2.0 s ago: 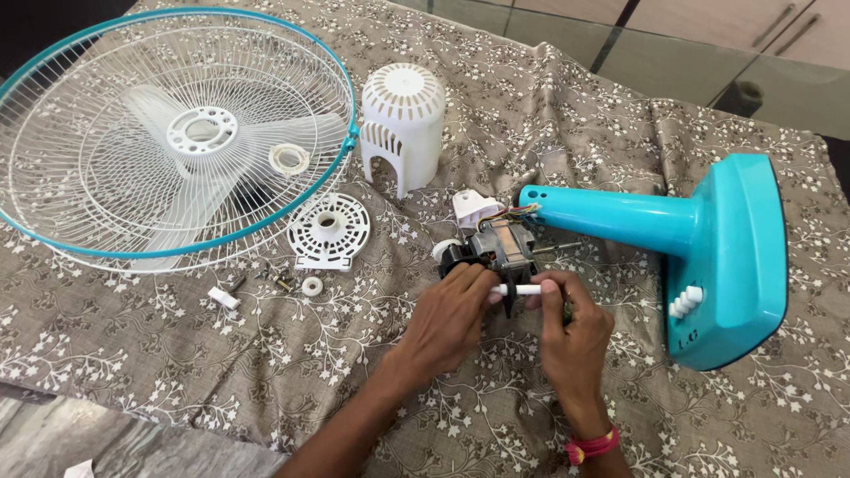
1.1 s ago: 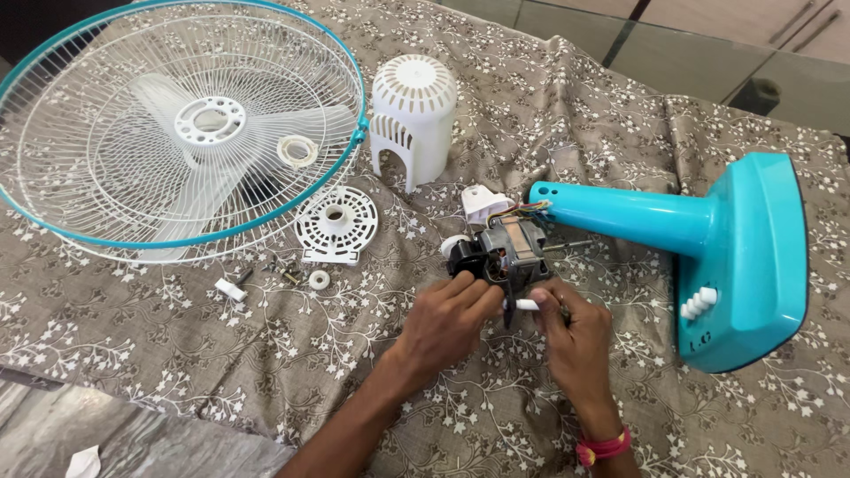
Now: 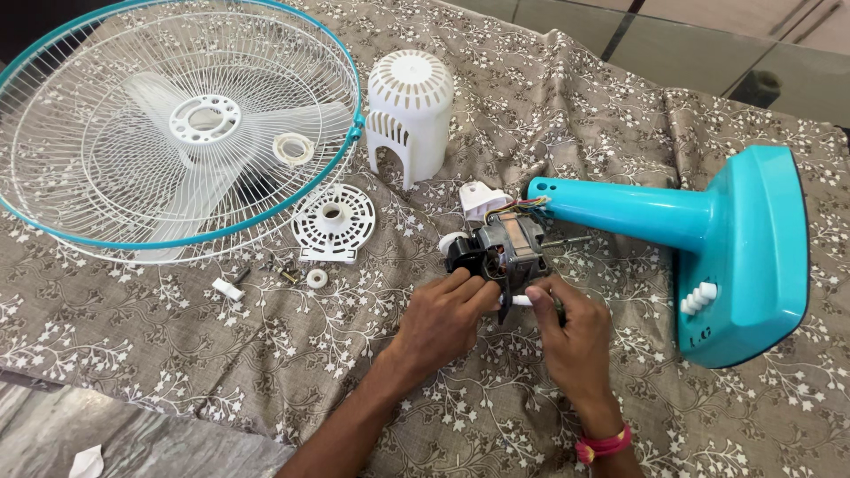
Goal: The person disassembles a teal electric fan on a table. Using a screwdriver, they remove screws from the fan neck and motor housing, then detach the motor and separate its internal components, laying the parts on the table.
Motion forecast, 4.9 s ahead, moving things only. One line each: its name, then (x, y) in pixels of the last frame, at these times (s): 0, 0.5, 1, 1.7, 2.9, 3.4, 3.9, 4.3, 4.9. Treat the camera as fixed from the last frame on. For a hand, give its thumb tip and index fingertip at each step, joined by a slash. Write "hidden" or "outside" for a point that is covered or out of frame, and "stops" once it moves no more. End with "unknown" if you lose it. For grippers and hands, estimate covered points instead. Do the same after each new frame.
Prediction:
white plastic oscillation knob: (525, 300) (524, 299) (534, 297) (539, 297) stops
right hand: (531, 287)/(526, 299) (530, 285)/(528, 294) (528, 295)/(532, 286) (530, 291)/(539, 277) (528, 294)/(532, 294) (527, 299)/(538, 278) (533, 292)/(535, 305) (541, 296)/(539, 286) (537, 294)/(535, 285)

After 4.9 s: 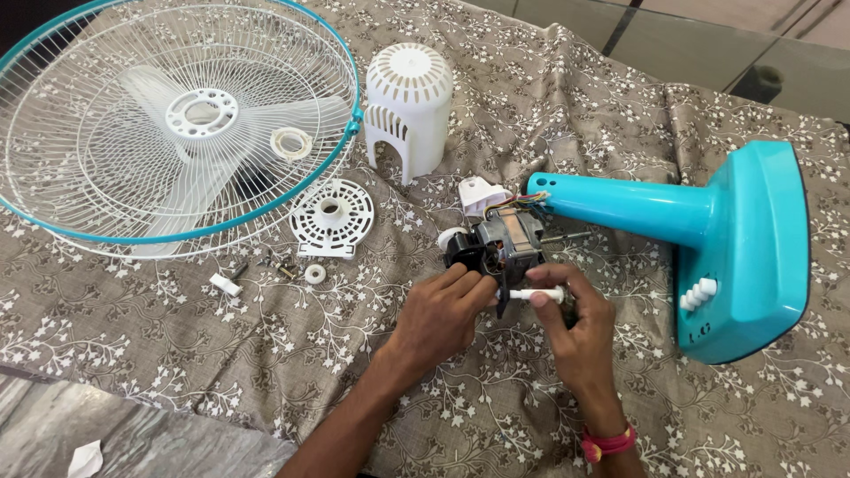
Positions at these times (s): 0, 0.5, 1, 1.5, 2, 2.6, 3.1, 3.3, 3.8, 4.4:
white plastic oscillation knob: (543, 295) (537, 296) (538, 297) (562, 297) (525, 314) (537, 306) (528, 309) (527, 307) (525, 307) (514, 302)
long white plastic shaft: (514, 293) (514, 293) (513, 292) (502, 285) (502, 285) (460, 261) (318, 266) (318, 267) (254, 304) (249, 294)
black plastic gearbox cover: (502, 297) (502, 297) (501, 300) (532, 286) (496, 310) (450, 284) (335, 285) stops
green-handled screwdriver: (570, 315) (570, 310) (549, 322) (566, 320) (541, 332) (545, 322) (536, 322) stops
left hand: (484, 299)/(481, 296) (481, 299)/(480, 296) (484, 299)/(481, 292) (476, 292)/(478, 288) (489, 284)/(511, 275) (458, 268)/(463, 248) (321, 272)/(321, 260) (324, 270)/(323, 257) (264, 303)/(251, 294) (269, 279)/(257, 279)
right hand: (537, 291)/(535, 282) (544, 282)/(532, 308) (488, 328)/(516, 267) (516, 305)/(527, 275) (493, 323)/(497, 303) (508, 303)/(507, 301) (501, 308)/(504, 304) (500, 307)/(503, 305) (498, 309)/(501, 305) (508, 310)/(500, 297)

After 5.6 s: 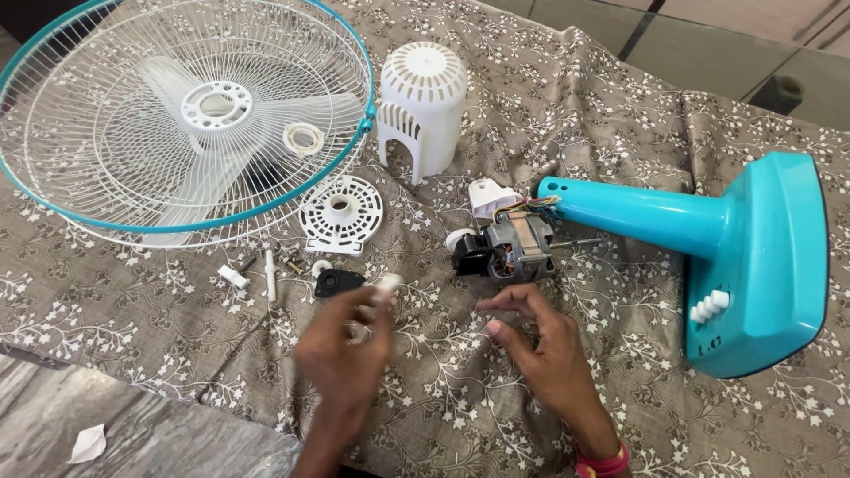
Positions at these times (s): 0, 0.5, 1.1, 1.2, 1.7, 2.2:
white plastic oscillation knob: (382, 289) (288, 242) (307, 253) stops
left hand: (385, 300)/(377, 292) (294, 249)/(279, 262) (354, 262)/(347, 262) (380, 271)/(372, 264) (485, 291)/(458, 230) (458, 271)/(455, 231)
right hand: (489, 322)/(495, 305) (490, 324)/(490, 311) (500, 321)/(498, 317) (507, 320)/(505, 318) (538, 310)/(534, 298) (547, 307)/(536, 291)

